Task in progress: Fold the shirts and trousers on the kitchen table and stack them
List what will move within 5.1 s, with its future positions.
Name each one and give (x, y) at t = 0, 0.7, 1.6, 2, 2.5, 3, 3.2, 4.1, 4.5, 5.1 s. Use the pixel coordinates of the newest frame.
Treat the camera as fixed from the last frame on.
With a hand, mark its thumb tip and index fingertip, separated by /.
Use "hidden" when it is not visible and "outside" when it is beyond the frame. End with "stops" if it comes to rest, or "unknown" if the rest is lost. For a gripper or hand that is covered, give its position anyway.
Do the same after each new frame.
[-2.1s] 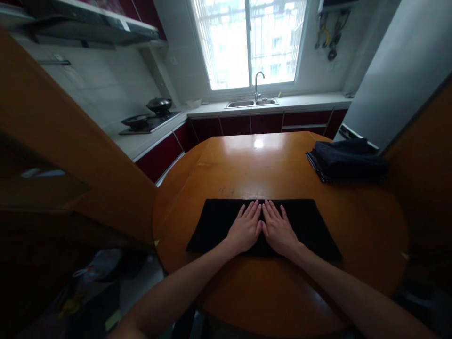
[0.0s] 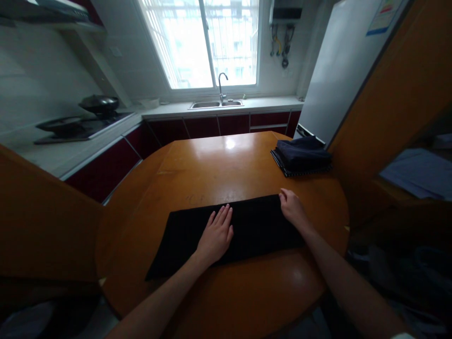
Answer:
black shorts: (227, 233) (227, 233) (227, 233) (227, 233) (229, 232) (231, 232) (231, 232) (229, 217) (225, 185) (229, 207)
left hand: (232, 226)/(234, 210) (231, 226)/(233, 210) (206, 232)/(203, 213) (176, 228)/(175, 213) (190, 216)/(185, 216) (187, 217)/(184, 217) (186, 219)/(184, 218) (186, 207)/(183, 207) (178, 178)/(177, 178) (177, 239)/(180, 240)
right hand: (280, 194)/(279, 189) (279, 195)/(278, 195) (256, 218)/(255, 202) (270, 205)/(268, 197) (267, 203)/(268, 200) (267, 202)/(271, 202) (270, 203)/(272, 202) (264, 191)/(267, 191) (264, 162)/(265, 162) (281, 213)/(278, 216)

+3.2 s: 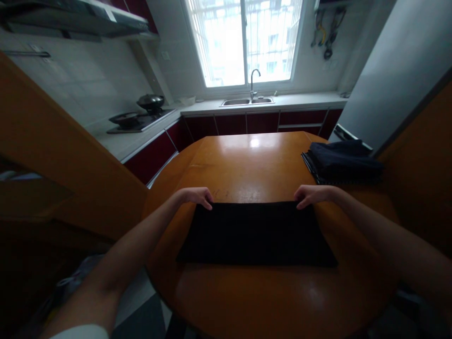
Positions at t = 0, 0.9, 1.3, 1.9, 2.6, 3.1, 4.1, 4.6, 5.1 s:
black shorts: (255, 233) (253, 217) (252, 184) (254, 207) (254, 210) (254, 210) (254, 210) (254, 208) (249, 208)
left hand: (212, 211)/(210, 209) (213, 199)/(210, 199) (208, 172)/(207, 171) (204, 228)/(205, 229) (261, 206)/(260, 194) (248, 202)/(244, 190) (272, 206)/(267, 193) (271, 206)/(267, 193) (256, 188)/(255, 181)
right hand: (298, 209)/(299, 208) (291, 196)/(294, 195) (295, 164)/(296, 164) (309, 223)/(306, 225) (264, 203)/(265, 190) (288, 196)/(293, 184) (305, 197)/(305, 196) (298, 199)/(295, 197) (278, 179)/(275, 175)

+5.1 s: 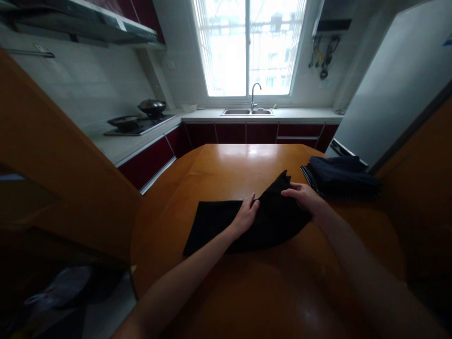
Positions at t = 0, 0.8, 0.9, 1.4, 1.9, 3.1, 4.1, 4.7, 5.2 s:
black shorts: (251, 223) (226, 226) (227, 226) (221, 224) (218, 227) stops
left hand: (257, 201)/(256, 194) (222, 220)/(220, 202) (222, 220)/(220, 201) (208, 220)/(206, 199) (201, 228)/(199, 207) (230, 218)/(229, 202) stops
right hand: (281, 194)/(278, 190) (233, 236)/(228, 218) (244, 239)/(244, 212) (253, 241)/(233, 221) (252, 249)/(230, 228) (253, 240)/(237, 223) (237, 207)/(235, 200) (251, 246)/(229, 228) (253, 250)/(236, 227)

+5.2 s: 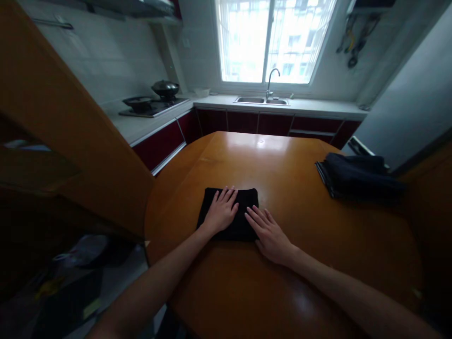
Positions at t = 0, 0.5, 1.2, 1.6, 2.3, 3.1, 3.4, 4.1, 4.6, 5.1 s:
black shorts: (230, 214) (230, 214) (230, 214) (230, 214) (230, 216) (276, 225) (342, 203) (370, 163) (367, 168) (369, 169)
left hand: (237, 204)/(239, 191) (250, 219)/(253, 205) (247, 222)/(253, 206) (234, 203)/(233, 191) (213, 206)/(210, 202) (257, 217)/(248, 195) (312, 192)/(300, 169) (353, 148)/(339, 135) (361, 159)/(354, 150) (349, 173)/(359, 167)
right hand: (261, 239)/(246, 215) (258, 228)/(258, 206) (252, 200)/(251, 190) (263, 193)/(259, 187) (250, 213)/(250, 210) (298, 216)/(294, 209) (363, 196)/(359, 190) (390, 151)/(391, 151) (374, 155)/(375, 159) (371, 160)/(374, 161)

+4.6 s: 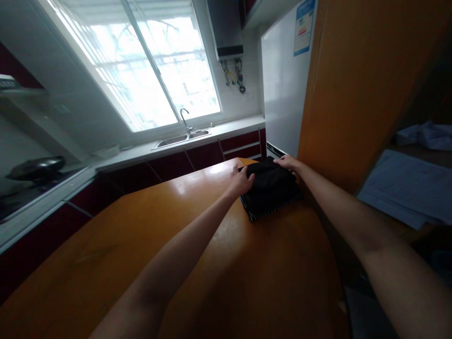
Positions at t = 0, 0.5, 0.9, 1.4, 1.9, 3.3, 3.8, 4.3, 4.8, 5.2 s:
black shorts: (268, 181) (269, 182) (269, 181) (270, 181) (267, 183) (260, 186) stops
left hand: (258, 175)/(252, 168) (254, 195)/(260, 184) (246, 193)/(257, 185) (259, 195)/(262, 188) (263, 181)/(260, 175) (184, 279)/(190, 257) (186, 280)/(191, 258) (184, 281)/(190, 261) (178, 284)/(171, 298) (180, 285)/(170, 301)
right hand: (273, 163)/(276, 164) (274, 167)/(277, 166) (274, 166)/(277, 165) (275, 165)/(279, 165) (272, 162)/(280, 159) (183, 283)/(186, 259) (184, 281)/(186, 258) (186, 280)/(184, 262) (198, 245)/(199, 249) (254, 200)/(259, 190)

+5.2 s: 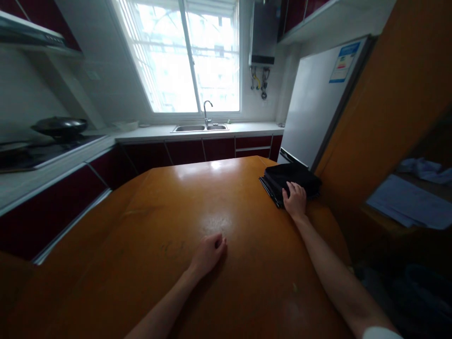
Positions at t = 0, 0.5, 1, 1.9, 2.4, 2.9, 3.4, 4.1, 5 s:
black shorts: (291, 177) (276, 183) (232, 229) (202, 262) (204, 289) (208, 284) (211, 294) (199, 266) (148, 221)
left hand: (224, 239)/(217, 249) (219, 232)/(219, 227) (204, 228)/(201, 215) outside/(138, 337) (199, 276)/(207, 256) (202, 240)/(204, 247) (213, 265)/(218, 245) (175, 149)/(182, 146) (71, 302)/(81, 284)
right hand: (285, 187)/(287, 181) (263, 204)/(257, 199) (236, 231)/(229, 229) (241, 227)/(240, 223) outside (226, 273)/(215, 248) (245, 227)/(239, 227) (258, 206)/(253, 209) (248, 214)/(245, 218)

